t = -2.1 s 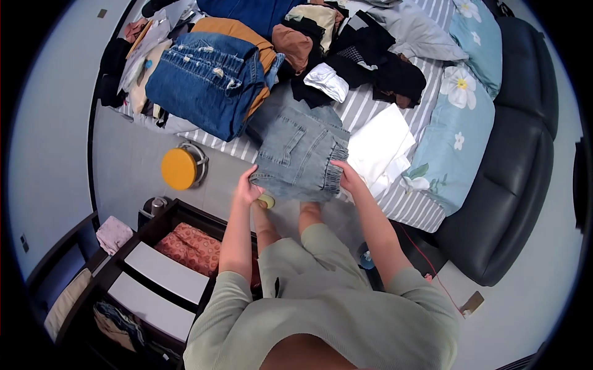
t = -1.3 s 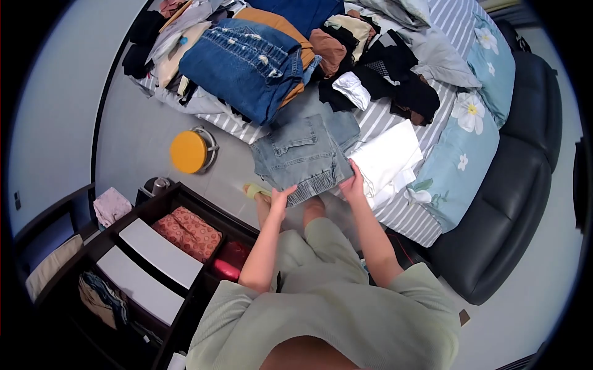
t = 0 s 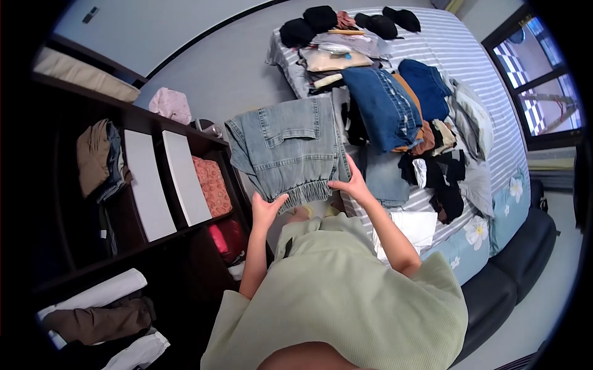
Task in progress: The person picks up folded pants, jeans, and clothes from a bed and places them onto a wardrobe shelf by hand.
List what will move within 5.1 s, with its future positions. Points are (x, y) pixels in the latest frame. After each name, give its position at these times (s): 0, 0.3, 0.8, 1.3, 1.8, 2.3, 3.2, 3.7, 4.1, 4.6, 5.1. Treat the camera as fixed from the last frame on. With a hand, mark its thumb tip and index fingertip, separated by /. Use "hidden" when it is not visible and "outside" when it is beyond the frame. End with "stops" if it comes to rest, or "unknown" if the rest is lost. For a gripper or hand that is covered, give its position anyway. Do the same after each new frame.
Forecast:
gray-blue elastic-waist jeans: (289, 151) (237, 139) (181, 147) (135, 131) (106, 140) (86, 156) (88, 164) (88, 162) stops
left hand: (286, 195)/(273, 184) (240, 183)/(228, 172) (192, 185)/(182, 177) (151, 156)/(142, 156) (127, 155)/(114, 170) (101, 164)/(93, 183) (92, 170)/(90, 190) (102, 169)/(93, 184) (113, 174)/(105, 178) (120, 171)/(115, 171) (125, 174)/(122, 169)
right hand: (329, 184)/(340, 154) (287, 166)/(296, 132) (225, 155)/(226, 122) (167, 115)/(163, 94) (129, 111)/(118, 98) (101, 126)/(90, 119) (92, 138)/(85, 129) (101, 133)/(97, 120) (110, 135)/(104, 127) (126, 133)/(119, 132) (138, 139)/(132, 140)

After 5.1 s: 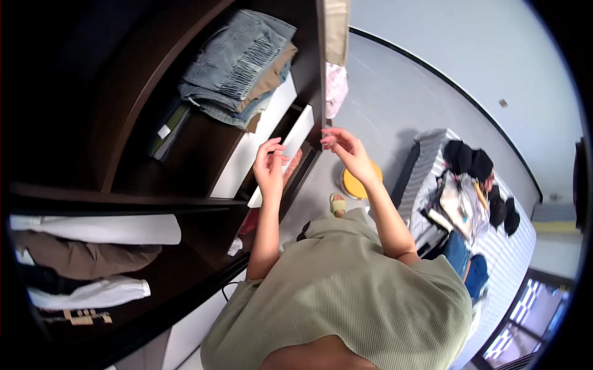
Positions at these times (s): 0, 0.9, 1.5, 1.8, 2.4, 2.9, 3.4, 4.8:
left hand: (278, 150)/(279, 140) (395, 242)/(402, 238) (402, 328)/(406, 327) (386, 334)/(388, 334) (377, 309)/(378, 304) (379, 300)/(377, 298) (386, 311)/(385, 307) (385, 307)/(381, 302)
right hand: (333, 145)/(325, 133) (410, 272)/(415, 262) (395, 341)/(399, 336) (380, 347)/(383, 343) (373, 323)/(378, 322) (377, 313)/(370, 315) (381, 312)/(372, 313) (381, 315)/(377, 313)

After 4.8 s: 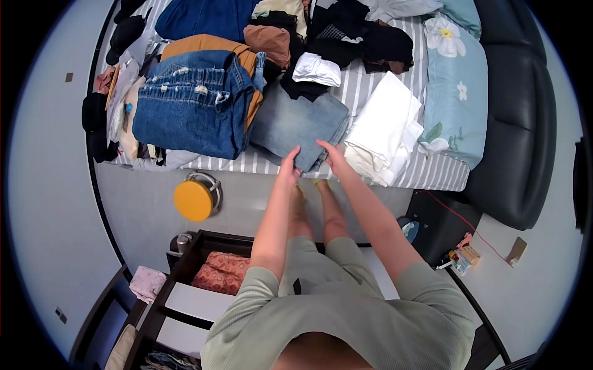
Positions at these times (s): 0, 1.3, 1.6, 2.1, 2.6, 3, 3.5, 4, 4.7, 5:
faded light blue jeans: (300, 125) (306, 149) (308, 155) (314, 189) (324, 225) (285, 263) (231, 335) (195, 349) (185, 357) (173, 363)
left hand: (298, 147)/(299, 146) (307, 177)/(304, 172) (310, 186)/(297, 176) (311, 233)/(298, 209) (312, 282)/(276, 248) (283, 327)/(247, 289) (259, 351)/(228, 336) (223, 361)/(204, 352) (209, 365)/(199, 360) (196, 368)/(191, 366)
right hand: (318, 141)/(322, 137) (327, 178)/(325, 174) (349, 174)/(340, 174) (372, 163)/(352, 170) (373, 219)/(354, 188) (369, 260)/(333, 207) (283, 346)/(247, 308) (218, 357)/(198, 331) (183, 356)/(175, 340) (168, 359)/(156, 347)

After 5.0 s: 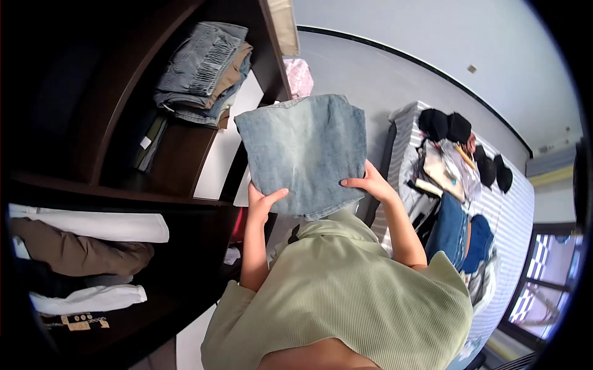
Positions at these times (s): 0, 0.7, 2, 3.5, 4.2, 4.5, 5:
faded light blue jeans: (304, 155) (279, 102) (195, 69) (193, 59) (194, 56) (200, 57) (200, 57)
left hand: (287, 190)/(272, 167) (281, 142)/(253, 133) (187, 90)/(165, 94) (208, 71)/(203, 60) (207, 91)/(206, 78) (200, 109)/(201, 99) (231, 118)/(234, 110)
right hand: (344, 183)/(343, 155) (338, 112)/(323, 82) (227, 48)/(220, 28) (219, 47)/(208, 39) (231, 52)/(223, 38) (234, 68)/(226, 52) (279, 94)/(275, 75)

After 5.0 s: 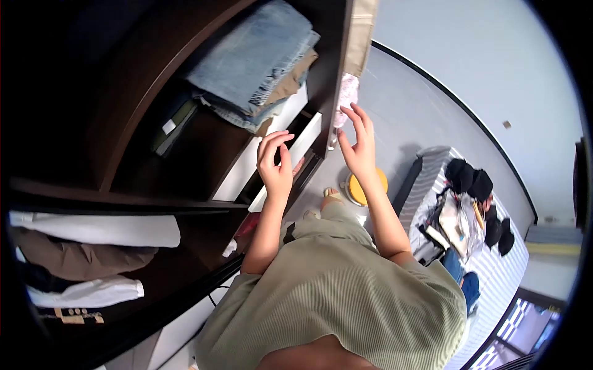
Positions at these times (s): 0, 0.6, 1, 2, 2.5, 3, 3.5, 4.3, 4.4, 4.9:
blue jeans with back pocket: hidden hidden (381, 311) (381, 311) (381, 311) (381, 311) (380, 312) (380, 315) (380, 316) (374, 324)
left hand: (283, 145)/(289, 137) (363, 175)/(373, 169) (413, 243)/(422, 240) (388, 315)/(393, 317) (373, 329)/(376, 330) (358, 324)/(361, 321) (369, 312)/(369, 296) (375, 315)/(372, 309) (375, 316)/(373, 310) (369, 330)/(370, 318)
right hand: (343, 132)/(346, 111) (405, 193)/(413, 177) (433, 266)/(443, 255) (377, 331)/(386, 329) (367, 343)/(375, 341) (365, 342)/(371, 340) (370, 332)/(376, 333) (378, 330)/(372, 326) (377, 332)/(372, 327) (369, 340)/(368, 334)

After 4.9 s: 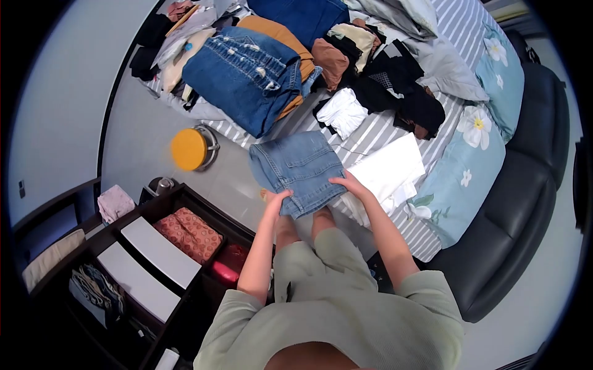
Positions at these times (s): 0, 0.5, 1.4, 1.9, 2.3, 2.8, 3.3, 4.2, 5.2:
blue jeans with back pocket: (297, 172) (276, 199) (147, 243) (119, 259) (100, 256) (85, 263) (91, 300) (90, 313) (86, 305)
left hand: (292, 192)/(284, 181) (269, 229)/(257, 211) (164, 280)/(150, 264) (140, 291)/(129, 280) (116, 286)/(110, 276) (99, 279)/(98, 283) (106, 310)/(108, 314) (99, 322)/(105, 332) (93, 315)/(105, 329)
right hand: (330, 179)/(331, 170) (312, 215)/(316, 194) (174, 269)/(163, 235) (134, 283)/(124, 247) (102, 260)/(95, 235) (77, 245)/(72, 238) (81, 283)/(76, 280) (77, 302)/(76, 301) (72, 291)/(67, 289)

